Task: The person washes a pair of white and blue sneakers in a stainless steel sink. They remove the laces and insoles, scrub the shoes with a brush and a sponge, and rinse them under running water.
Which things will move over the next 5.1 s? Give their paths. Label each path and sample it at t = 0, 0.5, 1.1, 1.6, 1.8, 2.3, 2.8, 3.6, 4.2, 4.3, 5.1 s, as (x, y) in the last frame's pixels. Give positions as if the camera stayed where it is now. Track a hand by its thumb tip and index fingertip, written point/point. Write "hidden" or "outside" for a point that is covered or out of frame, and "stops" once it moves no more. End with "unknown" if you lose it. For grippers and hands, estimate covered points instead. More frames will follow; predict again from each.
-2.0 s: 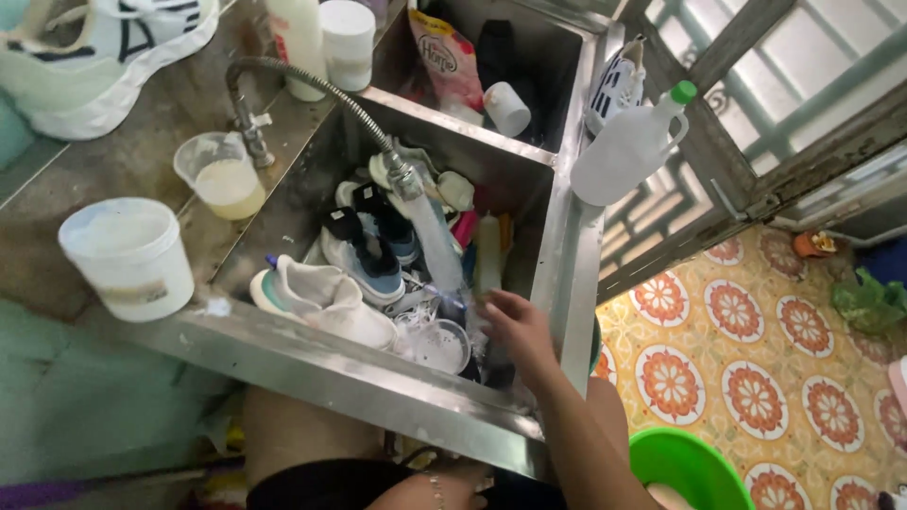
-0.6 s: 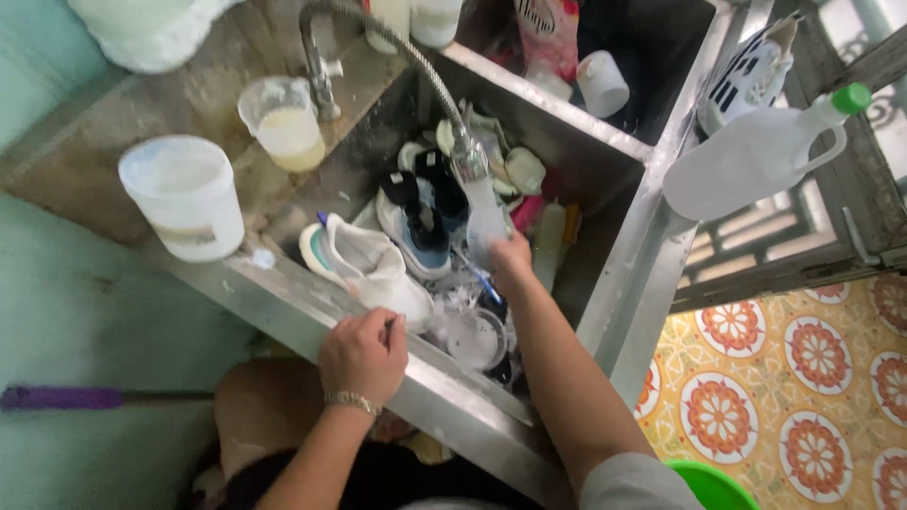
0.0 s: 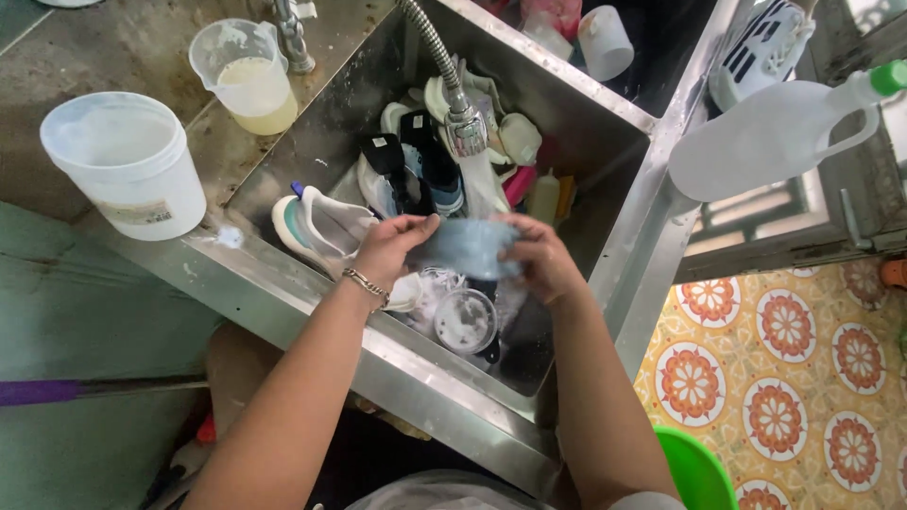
light blue insole: (465, 248) (406, 213) (424, 193) (447, 283) (447, 291) (447, 311) (454, 308) (460, 310) (459, 316) stops
white scrub brush with dark bristles: hidden hidden hidden hidden hidden (478, 314) (462, 343) (464, 345) (480, 330) (489, 318) (492, 313)
blue toothbrush: (462, 246) (453, 232) (471, 228) hidden hidden hidden hidden hidden hidden hidden hidden
left hand: (438, 219)/(429, 221) (394, 216)/(389, 190) (426, 245)/(418, 190) (444, 318)/(436, 257) (444, 329)/(431, 271) (446, 346)/(433, 287) (449, 349)/(436, 282) (449, 357)/(436, 289) stops
right hand: (497, 257)/(493, 228) (461, 261)/(464, 246) (445, 250)/(470, 256) (479, 341)/(485, 334) (469, 341)/(476, 337) (480, 330)/(486, 318) (470, 352)/(473, 338) (478, 353)/(483, 343) (482, 346)/(488, 335) (488, 336)/(494, 326) (499, 324)/(503, 315)

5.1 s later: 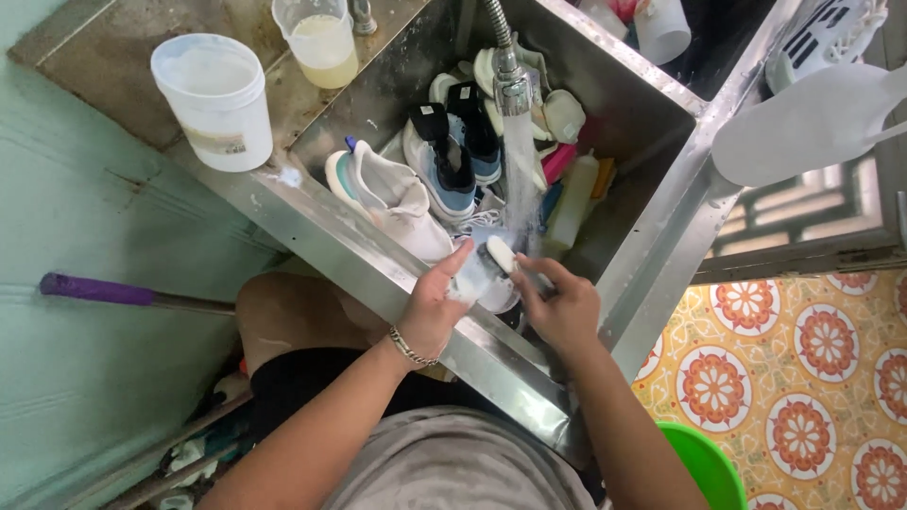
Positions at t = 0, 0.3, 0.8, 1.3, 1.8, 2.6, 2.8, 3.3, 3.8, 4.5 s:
light blue insole: (479, 265) (472, 269) (476, 266) (477, 274) (477, 275) (478, 275) (476, 269) (471, 266) (471, 268) (498, 257)
white scrub brush with dark bristles: (512, 265) (496, 272) (513, 269) (519, 272) (514, 270) (520, 265) (485, 296) (481, 298) (483, 299) (561, 224)
left hand: (466, 305)/(462, 239) (464, 307)/(462, 240) (470, 309)/(464, 241) (471, 312)/(468, 242) (461, 310)/(463, 243) (462, 318)/(465, 246) (461, 317)/(464, 243) (458, 317)/(462, 241) (463, 317)/(464, 240) (479, 320)/(481, 257)
right hand: (517, 275)/(522, 268) (502, 286)/(507, 281) (513, 288)/(518, 280) (517, 293)/(520, 286) (510, 295)/(517, 282) (513, 292)/(520, 281) (494, 303)/(502, 292) (498, 302)/(502, 293) (497, 301)/(501, 293) (508, 252)/(530, 253)

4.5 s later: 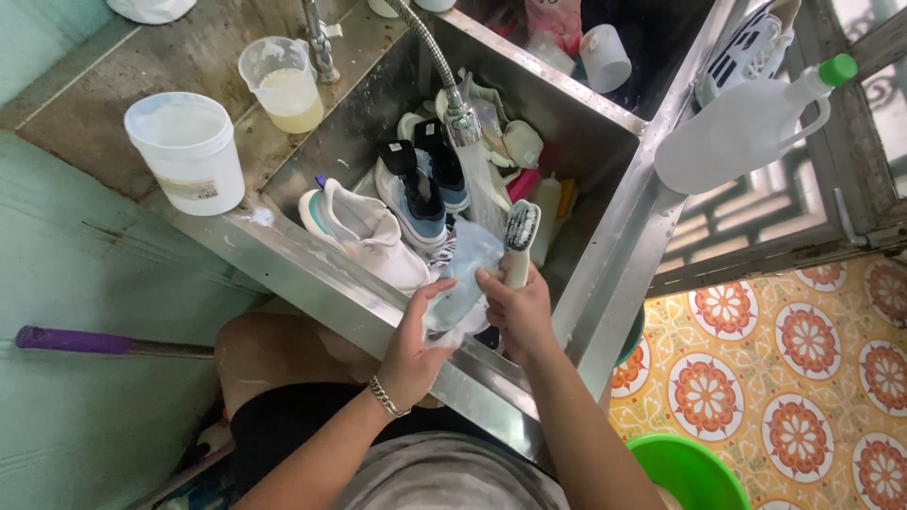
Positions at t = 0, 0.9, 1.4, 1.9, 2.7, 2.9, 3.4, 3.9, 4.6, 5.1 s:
light blue insole: (465, 276) (369, 293) (398, 310) (448, 304) (444, 302) (446, 303) (440, 299) (439, 296) stops
white scrub brush with dark bristles: (520, 241) (489, 270) (473, 285) (468, 295) (469, 286) (471, 282) (459, 293) (454, 305) (437, 323) (440, 321)
left hand: (451, 339)/(449, 278) (353, 330)/(334, 284) (386, 339)/(379, 275) (443, 340)/(452, 279) (438, 348)/(451, 285) (437, 344)/(444, 288) (448, 333)/(440, 276) (438, 330)/(428, 264) (435, 339)/(423, 268) (439, 333)/(422, 267)
right hand: (474, 271)/(495, 270) (476, 321)/(477, 315) (488, 305)/(481, 280) (470, 312)/(471, 295) (475, 304)/(468, 284) (474, 304)/(466, 285) (460, 313)/(457, 308) (458, 321)/(454, 303) (454, 328)/(447, 309) (453, 324)/(446, 305)

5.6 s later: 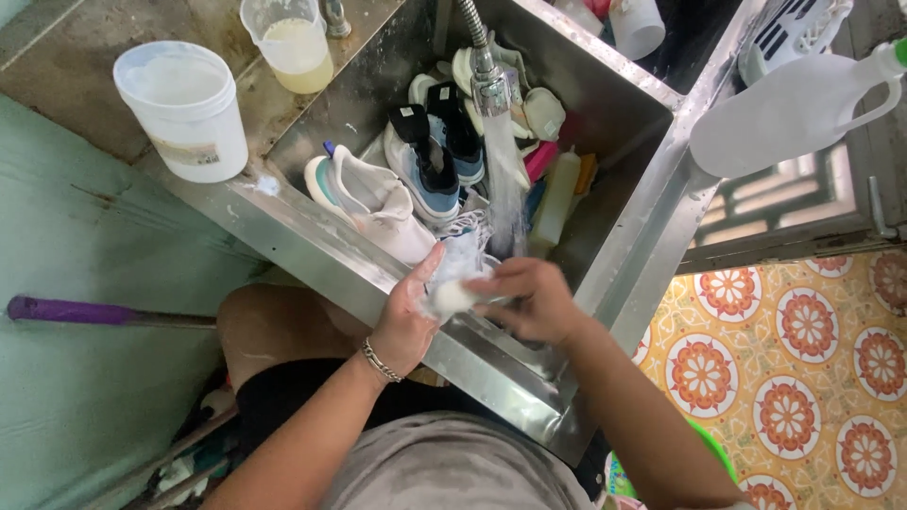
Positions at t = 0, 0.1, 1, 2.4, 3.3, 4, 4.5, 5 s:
light blue insole: (456, 271) (454, 279) (475, 241) (510, 166) (501, 205) (522, 102) stops
white scrub brush with dark bristles: (465, 297) (473, 297) (524, 228) (530, 248) stops
bunch of white shoelaces: (468, 227) (468, 227) (468, 227) (468, 227) (468, 227) (468, 227) (465, 236) (513, 174)
left hand: (447, 321)/(439, 248) (456, 322)/(441, 248) (457, 251)/(451, 207) (487, 136)/(484, 106) (471, 181)/(470, 173) (470, 127)/(446, 100) (467, 117)/(462, 115) (508, 166)/(516, 172)
right hand: (477, 306)/(469, 284) (476, 308)/(468, 288) (513, 226)/(513, 206) (517, 190)/(519, 163) (486, 199)/(476, 228) (534, 142)/(561, 112) (472, 261)/(472, 236) (526, 202)/(526, 180)

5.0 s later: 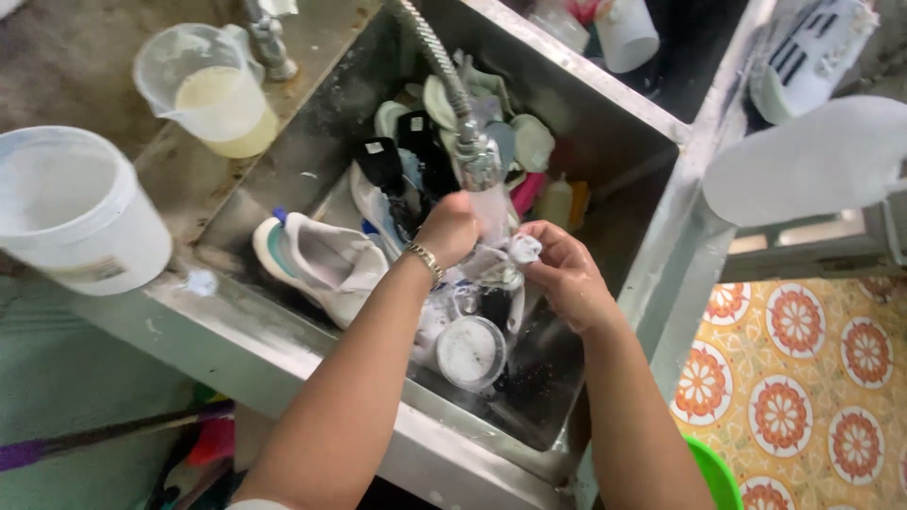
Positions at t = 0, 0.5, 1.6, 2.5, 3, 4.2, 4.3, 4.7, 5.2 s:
bunch of white shoelaces: (499, 256) (555, 263) (555, 217) (588, 217) (568, 240) (561, 229) (547, 222) (523, 256) (482, 223)
left hand: (489, 215)/(498, 220) (541, 245)/(533, 276) (456, 206)/(451, 194) (464, 212)/(453, 213) (538, 259)/(533, 252) (446, 196)/(431, 200) (411, 180)/(405, 180) (397, 154)/(391, 146) (482, 192)/(482, 182)
right hand: (513, 264)/(511, 237) (576, 274)/(554, 206) (579, 231)/(566, 192) (607, 197)/(600, 182) (596, 221)/(577, 185) (683, 223)/(682, 221) (689, 222)/(685, 216) (630, 206)/(615, 207) (465, 277)/(467, 236)

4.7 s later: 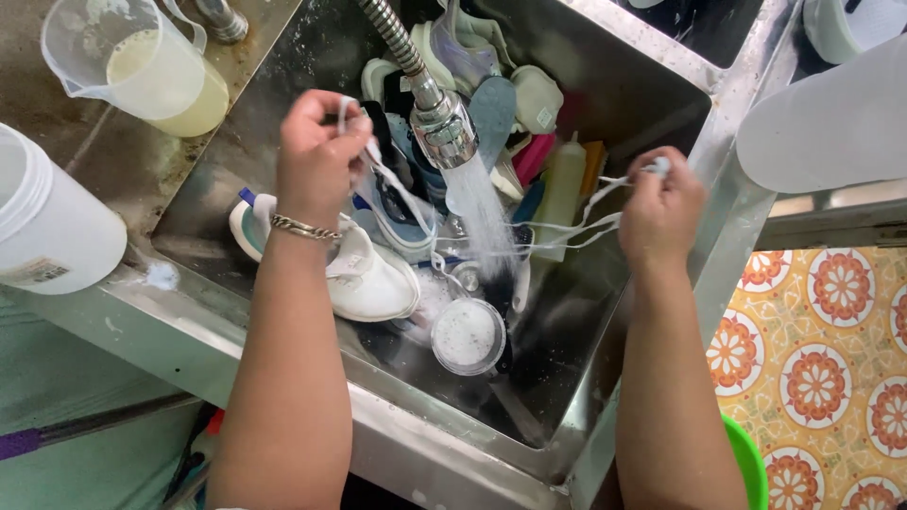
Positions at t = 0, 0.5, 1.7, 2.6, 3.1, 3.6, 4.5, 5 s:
bunch of white shoelaces: (510, 244) (464, 206) (558, 215) (478, 240) (467, 290) (455, 301) (443, 310) (461, 307)
left hand: (368, 127)/(359, 119) (463, 170)/(466, 157) (509, 282)/(516, 269) (488, 214)/(474, 237) (432, 200)/(429, 199) (429, 241)/(444, 233) (424, 246)/(482, 219) (466, 274)/(488, 232)
right hand: (645, 176)/(628, 178) (448, 267)/(451, 219) (622, 187)/(615, 180) (463, 240)/(466, 261) (451, 334)/(460, 330) (431, 325)/(450, 300) (452, 365)/(457, 263) (429, 341)/(433, 242)

